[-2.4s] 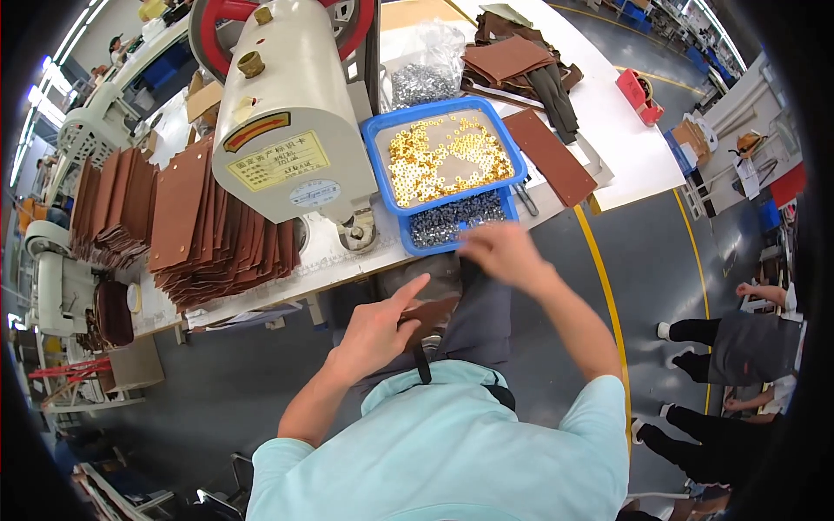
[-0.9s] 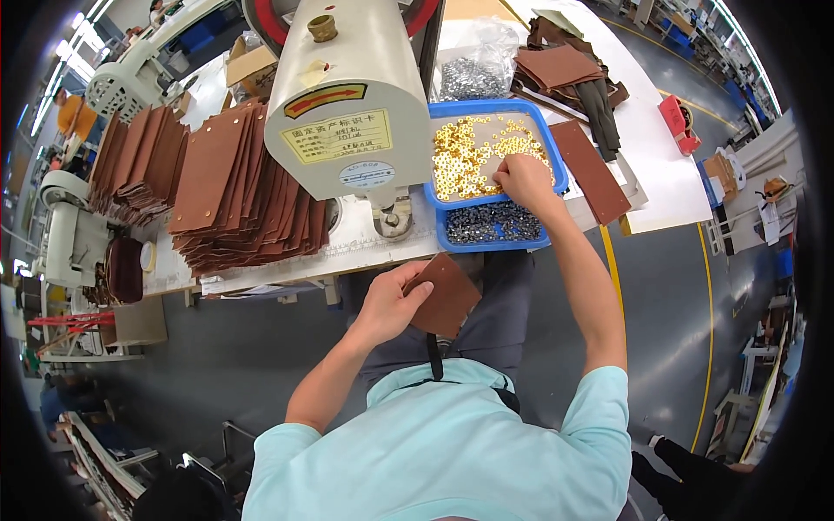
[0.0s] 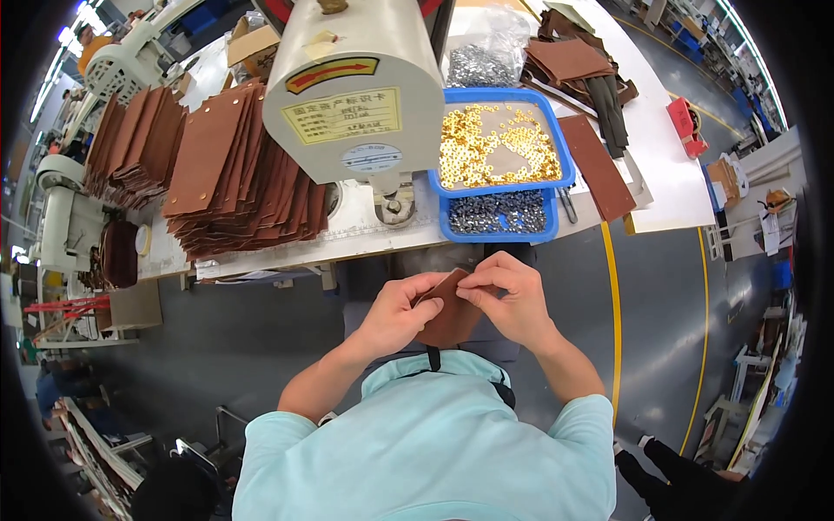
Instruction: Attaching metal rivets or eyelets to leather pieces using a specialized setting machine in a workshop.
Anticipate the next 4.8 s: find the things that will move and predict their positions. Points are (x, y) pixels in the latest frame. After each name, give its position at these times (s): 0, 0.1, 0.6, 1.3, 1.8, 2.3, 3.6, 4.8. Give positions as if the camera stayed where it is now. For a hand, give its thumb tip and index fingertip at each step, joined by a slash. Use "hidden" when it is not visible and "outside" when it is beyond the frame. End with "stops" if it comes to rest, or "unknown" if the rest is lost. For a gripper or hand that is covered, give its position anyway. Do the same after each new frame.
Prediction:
brown leather piece with white backing: (448, 313) (449, 315) (460, 297) (458, 294) (451, 303) (449, 306) (451, 322) (451, 294)
left hand: (440, 303)/(458, 279) (443, 307)/(459, 281) (456, 313)/(462, 301) (433, 312)/(439, 311) (440, 321)/(448, 321) (441, 326)/(449, 324) (458, 333)/(467, 299) (441, 291)/(442, 277)
right hand: (466, 294)/(466, 281) (462, 295)/(468, 269) (523, 228)/(524, 223) (520, 218)/(520, 215) (470, 313)/(465, 307) (465, 322)/(461, 319) (459, 323)/(463, 316) (524, 174)/(525, 169)

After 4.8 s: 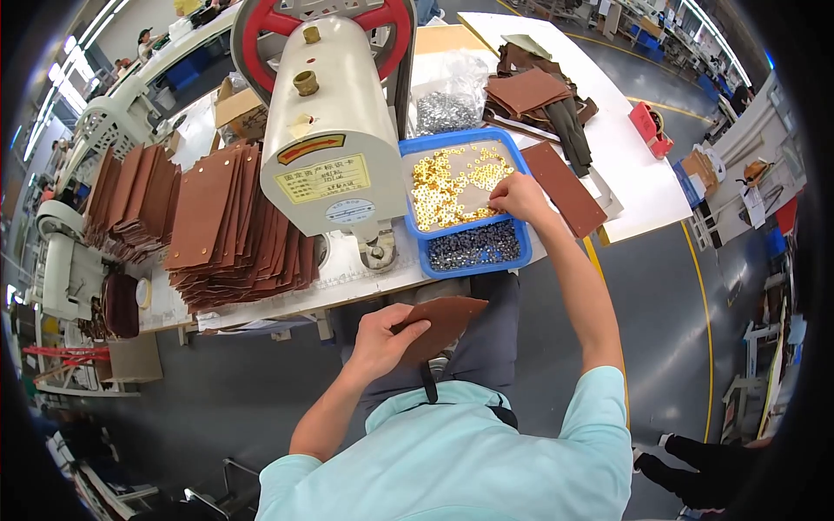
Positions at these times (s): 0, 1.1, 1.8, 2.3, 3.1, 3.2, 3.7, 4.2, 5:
brown leather piece with white backing: (435, 324) (433, 327) (437, 344) (445, 339) (461, 341) (461, 341) (460, 356) (464, 363) (419, 335)
left hand: (425, 322)/(425, 310) (416, 295)/(423, 287) (432, 304)/(440, 291) (440, 318)/(445, 301) (443, 344)/(443, 335) (440, 346)/(440, 340) (440, 356)/(444, 350) (441, 363)/(443, 350) (434, 360)/(437, 352)
right hand: (494, 205)/(494, 200) (497, 198)/(499, 196) (450, 302)/(450, 297) (450, 310)/(455, 302) (489, 246)/(488, 243) (491, 245)/(490, 241) (459, 347)/(455, 343) (460, 354)/(456, 350) (454, 356)/(446, 350)

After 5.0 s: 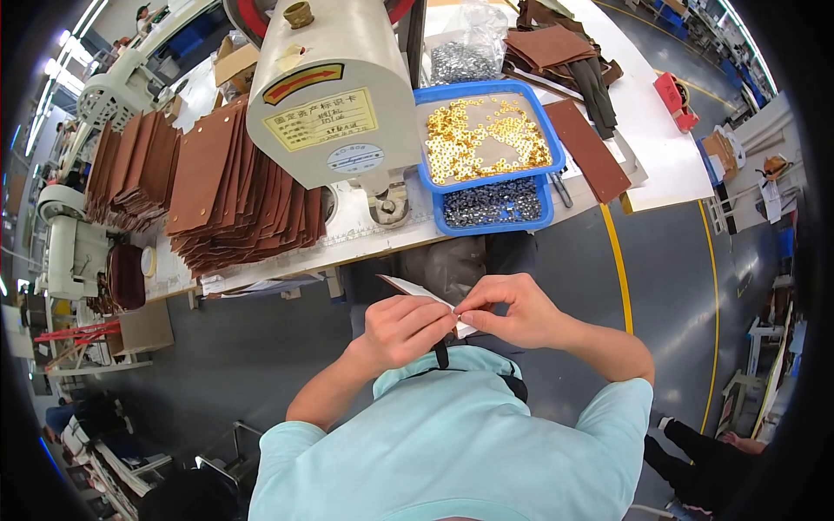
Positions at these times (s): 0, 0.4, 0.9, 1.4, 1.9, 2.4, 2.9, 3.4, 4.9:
brown leather piece with white backing: (430, 298) (432, 296) (464, 314) (449, 310) (443, 291) (441, 285) (441, 303) (443, 309) (441, 292)
left hand: (445, 325)/(449, 317) (451, 322)/(451, 317) (457, 322)/(462, 302) (447, 300)/(447, 262) (422, 292)/(433, 274) (421, 276)/(425, 244) (433, 274)/(443, 257) (443, 286)/(450, 269) (447, 324)/(445, 323)
right hand: (467, 322)/(459, 315) (469, 324)/(462, 313) (469, 323)/(466, 310) (465, 290)/(460, 269) (513, 162)/(510, 153) (508, 153)/(508, 151) (458, 268)/(456, 260) (455, 279)/(459, 267) (467, 318)/(463, 314)

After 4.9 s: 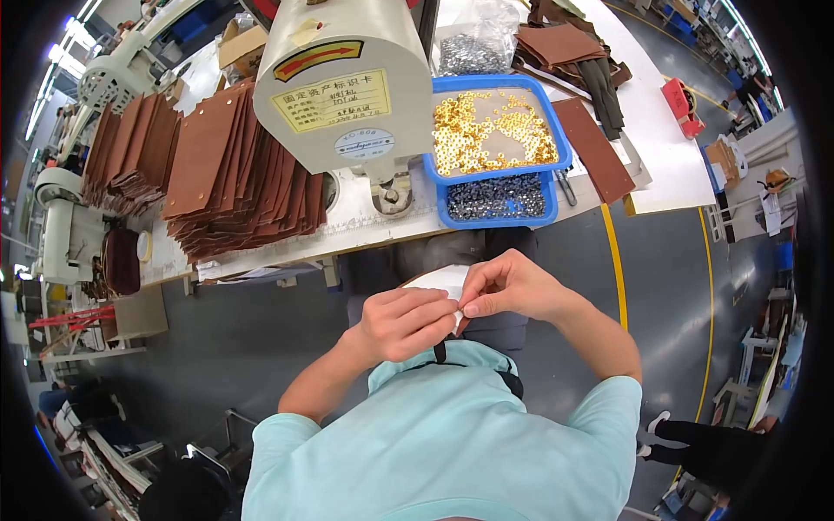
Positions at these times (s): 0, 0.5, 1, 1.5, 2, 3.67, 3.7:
brown leather piece with white backing: (443, 285) (440, 295) (444, 287) (454, 307) (418, 304) (434, 301) (435, 300)
left hand: (448, 318)/(446, 317) (452, 323)/(447, 323) (442, 314)/(444, 310) (440, 308)/(440, 302) (430, 309)/(421, 301) (442, 311)/(438, 295) (442, 311)/(439, 295)
right hand: (469, 313)/(464, 308) (466, 313)/(462, 310) (460, 310)/(455, 299) (455, 323)/(454, 303) (442, 326)/(440, 307) (444, 309)/(449, 305) (444, 309)/(449, 304)

